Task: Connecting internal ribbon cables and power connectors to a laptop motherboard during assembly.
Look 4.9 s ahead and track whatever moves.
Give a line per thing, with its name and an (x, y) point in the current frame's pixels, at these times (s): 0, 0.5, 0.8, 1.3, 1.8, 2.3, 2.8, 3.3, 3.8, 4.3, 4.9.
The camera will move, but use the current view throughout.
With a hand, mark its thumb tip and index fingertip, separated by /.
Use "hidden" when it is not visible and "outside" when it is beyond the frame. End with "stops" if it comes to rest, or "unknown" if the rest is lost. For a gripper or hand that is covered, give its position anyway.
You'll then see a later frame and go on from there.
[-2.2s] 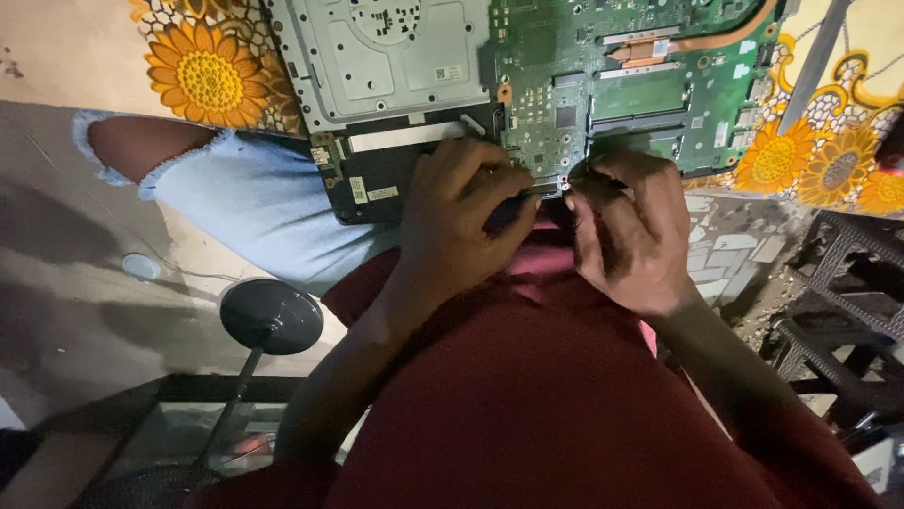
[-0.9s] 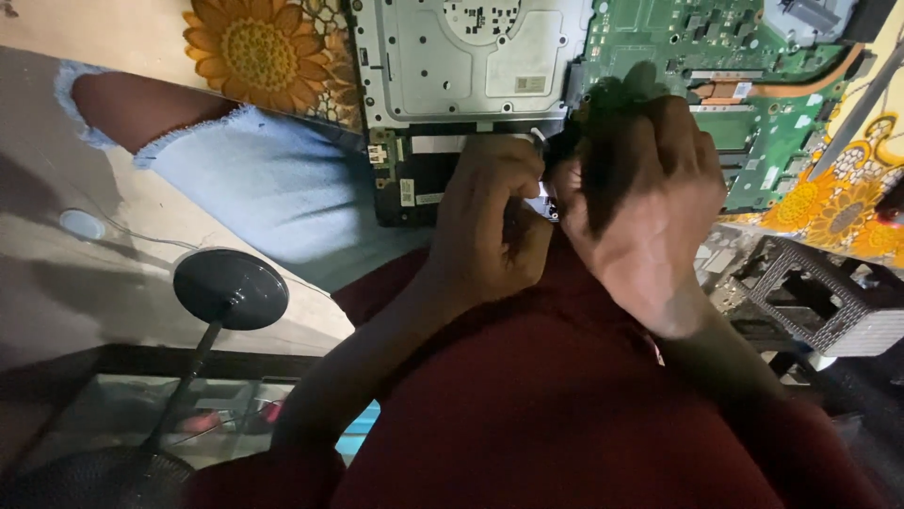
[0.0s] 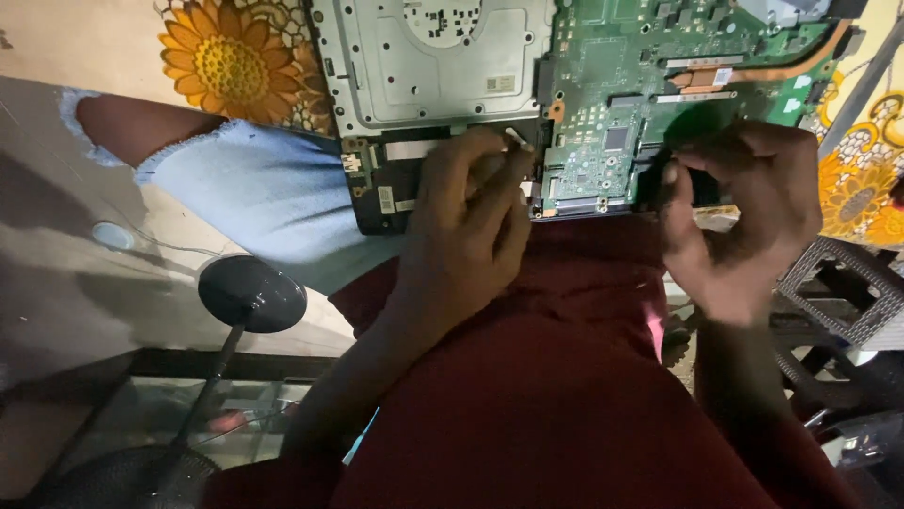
left hand: (514, 196)/(532, 151) (504, 197)/(524, 166) (519, 204)/(530, 177) (534, 200)/(528, 186) (535, 203)/(539, 184) (524, 203)/(539, 185) (526, 207)/(536, 192) (537, 213)/(544, 195) (530, 200)/(538, 189) stops
right hand: (668, 169)/(680, 153) (789, 162)/(784, 162) (775, 172)/(768, 174) (752, 163)/(754, 173) (601, 219)/(605, 211) (546, 194)/(565, 186) (557, 209)/(560, 182) (572, 216)/(574, 203) (568, 217)/(570, 196) (564, 221)/(562, 192) (559, 222)/(560, 192)

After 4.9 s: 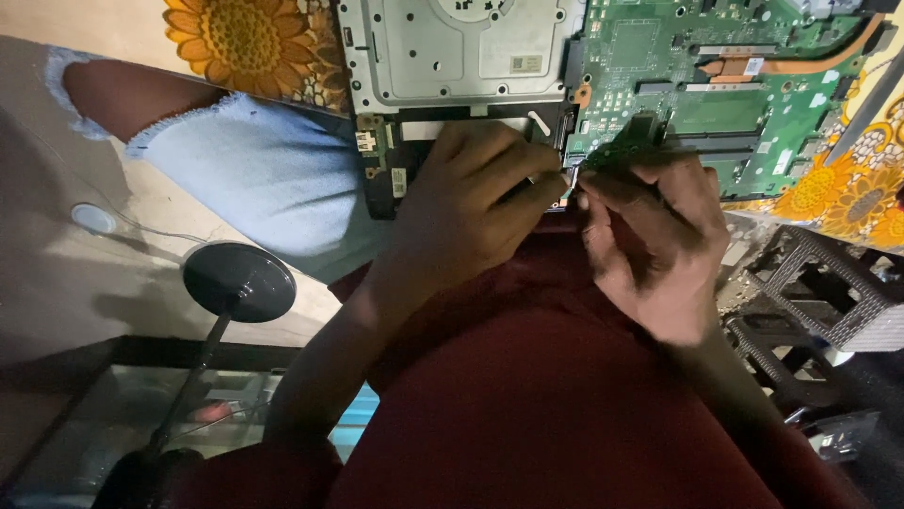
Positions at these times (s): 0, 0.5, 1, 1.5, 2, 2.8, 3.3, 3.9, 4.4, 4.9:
short white ribbon cable: (565, 178) (566, 179) (570, 178) (572, 179) (568, 177) (564, 180) (556, 181) (569, 184) (557, 177) (542, 180)
right hand: (582, 212)/(585, 180) (585, 213)/(584, 179) (583, 214)/(579, 183) (581, 208)/(581, 185) (582, 213)/(580, 186) (572, 181)/(576, 185) (553, 132)/(565, 138) (611, 189)/(612, 199) (596, 170)/(591, 184) (649, 181)/(642, 171)

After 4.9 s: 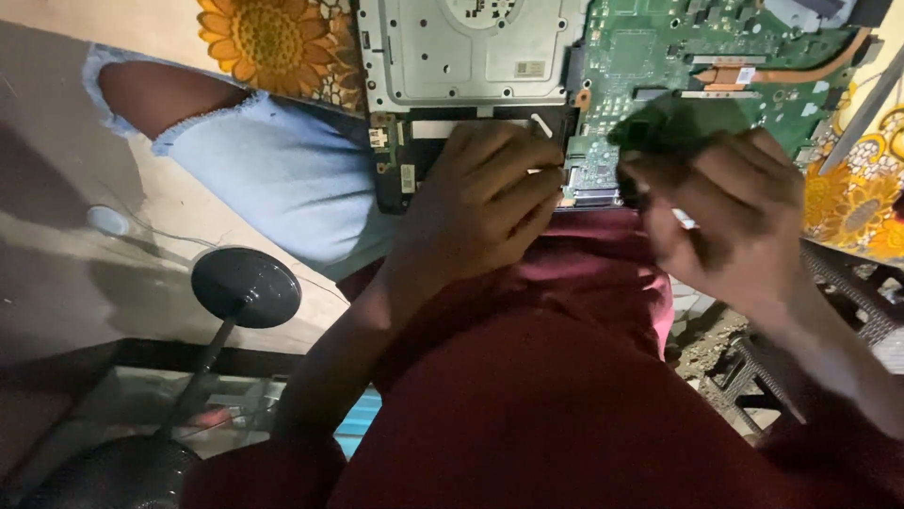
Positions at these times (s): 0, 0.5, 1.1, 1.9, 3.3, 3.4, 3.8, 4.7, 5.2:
short white ribbon cable: (541, 173) (530, 175) (531, 181) (532, 176) (533, 193) stops
left hand: (559, 190)/(564, 176) (558, 188)/(567, 175) (561, 185)/(560, 183) (555, 188)/(565, 177) outside outside outside outside outside
right hand: (643, 178)/(637, 169) outside (802, 163)/(810, 159) (808, 167)/(815, 154) (795, 90)/(804, 88) (771, 77)/(779, 55) outside outside outside

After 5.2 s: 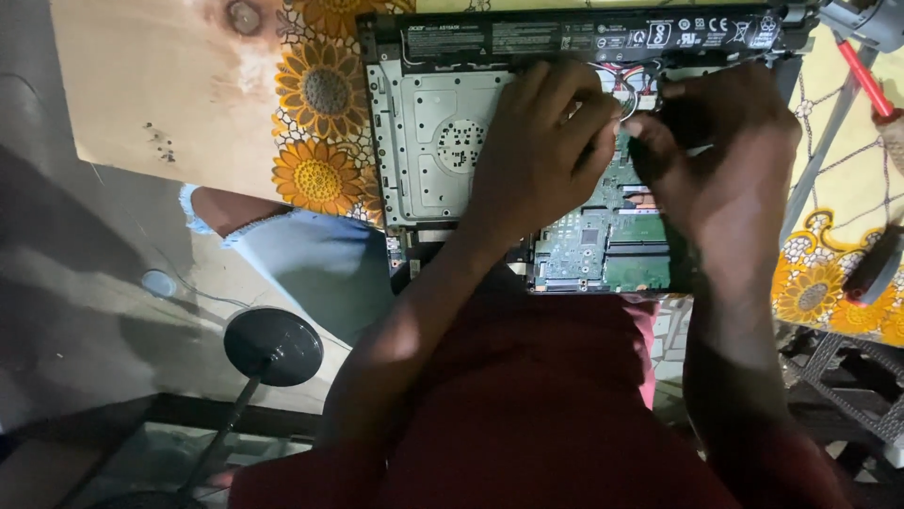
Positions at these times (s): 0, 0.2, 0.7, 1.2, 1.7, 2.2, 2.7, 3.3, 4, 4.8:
black display cable: (661, 91) (659, 92) (658, 94) (664, 97) (683, 120) (739, 103) (718, 108) stops
left hand: (611, 122)/(612, 108) (606, 126)/(611, 114) (605, 131)/(611, 115) (612, 129)/(613, 112) (606, 127)/(611, 114) (605, 130)/(609, 118) (599, 135)/(610, 117) (600, 137)/(614, 117) (581, 155)/(610, 109) (612, 138)/(611, 125)
right hand: (632, 121)/(667, 96) (663, 118)/(667, 88) (664, 141)/(670, 83) (665, 135)/(672, 101) (689, 150)/(715, 144) (759, 105)/(802, 77) (777, 121)/(775, 112) (764, 166)/(763, 148) (704, 176)/(699, 158) (593, 215)/(590, 204)

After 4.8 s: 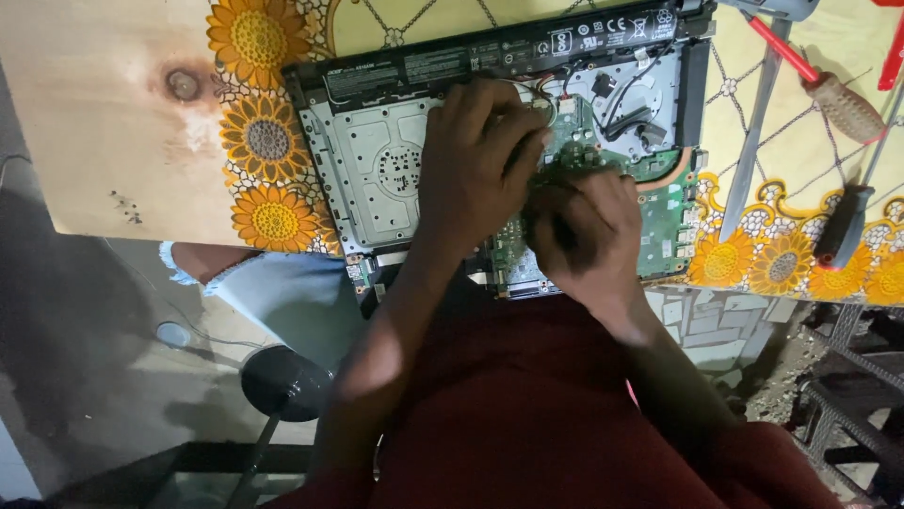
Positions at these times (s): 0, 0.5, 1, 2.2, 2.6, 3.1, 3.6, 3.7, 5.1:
left hand: (543, 133)/(539, 121) (526, 127)/(526, 117) (503, 129)/(503, 93) (512, 122)/(508, 43) (510, 119)/(507, 40) (510, 116)/(503, 39) (507, 114)/(504, 35) (509, 110)/(503, 35) (522, 101)/(520, 92)
right hand: (541, 210)/(534, 200) (534, 210)/(526, 197) (534, 210)/(524, 197) (569, 82)/(579, 95) (570, 78)/(579, 93) (563, 71)/(581, 80) (577, 61)/(581, 71) (574, 63)/(584, 66) (532, 83)/(548, 71)

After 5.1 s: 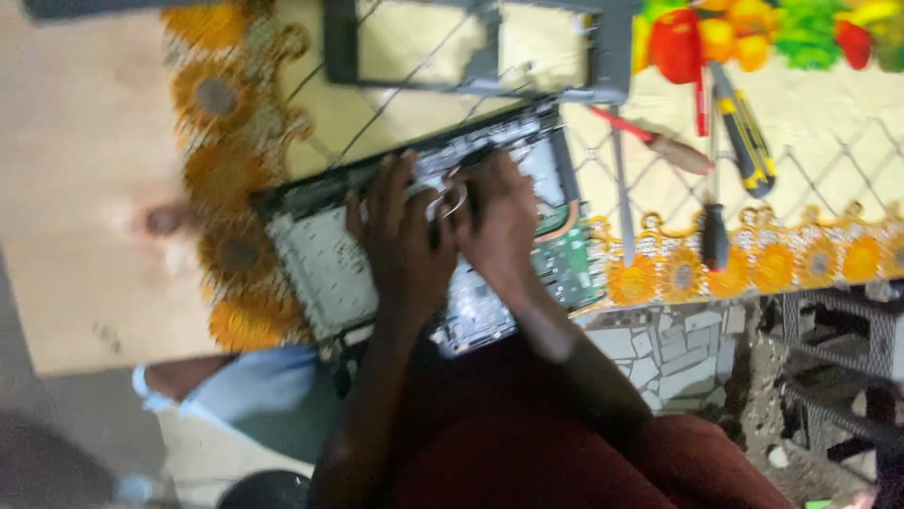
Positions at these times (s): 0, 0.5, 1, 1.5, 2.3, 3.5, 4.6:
left hand: (445, 203)/(443, 196) (455, 204)/(450, 205) (454, 207)/(453, 202) (452, 203)/(454, 195) (450, 212)/(464, 189) (469, 221)/(462, 191) (412, 187)/(407, 154)
right hand: (451, 187)/(460, 177) (454, 184)/(464, 183) (480, 188)/(480, 188) (573, 209)/(584, 194) (554, 210)/(564, 203) (736, 206)/(734, 186) (637, 219)/(638, 203)

